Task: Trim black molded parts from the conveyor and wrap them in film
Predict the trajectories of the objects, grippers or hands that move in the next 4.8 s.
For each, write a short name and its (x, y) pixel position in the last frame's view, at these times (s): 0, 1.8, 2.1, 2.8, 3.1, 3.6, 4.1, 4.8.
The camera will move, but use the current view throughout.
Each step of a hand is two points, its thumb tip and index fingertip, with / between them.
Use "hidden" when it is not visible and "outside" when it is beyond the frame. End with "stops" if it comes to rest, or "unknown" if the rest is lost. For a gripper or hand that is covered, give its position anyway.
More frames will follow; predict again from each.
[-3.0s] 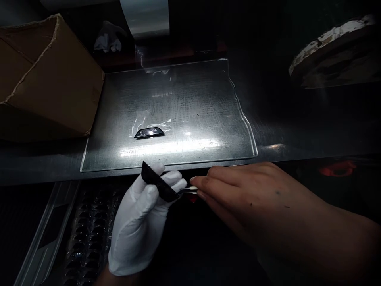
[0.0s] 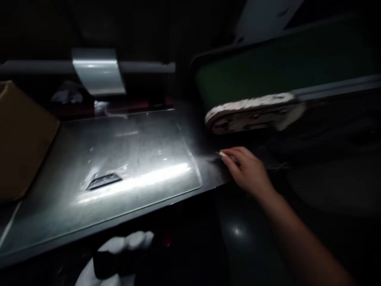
black molded trapezoid part: (118, 261) hidden hidden (144, 253) (127, 257) (101, 261) (102, 206) (109, 162)
slim cream utility knife: (233, 158) (240, 154) stops
red-handled tool: hidden (189, 214) (196, 231) (260, 180) stops
left hand: (104, 262)/(112, 238) (144, 215)/(142, 210) unknown
right hand: (222, 156)/(218, 152) (191, 225)/(195, 224) (199, 240)/(203, 238) (220, 188)/(221, 193) (202, 219)/(200, 222) (122, 270)/(117, 271) (115, 204)/(115, 210) (115, 159)/(123, 161)

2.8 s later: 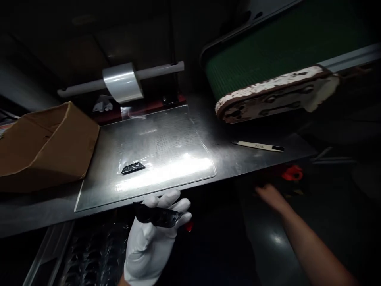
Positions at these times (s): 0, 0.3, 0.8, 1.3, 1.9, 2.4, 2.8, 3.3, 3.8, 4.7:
black molded trapezoid part: (157, 215) (146, 215) (130, 217) (129, 184) (134, 155) stops
slim cream utility knife: (260, 146) (260, 146) (260, 146) (260, 146) (260, 146) (260, 146) (262, 146) hidden hidden (244, 144)
left hand: (149, 221)/(155, 199) (137, 224)/(142, 203) (127, 225)/(131, 206) unknown
right hand: (239, 182)/(241, 188) (215, 208)/(213, 210) (143, 223)/(140, 224) (138, 184)/(138, 187) (138, 153)/(144, 155) (199, 145)/(198, 145) (250, 144)/(252, 144) (138, 154)/(133, 155) (137, 156)/(131, 157) (187, 150)/(178, 148)

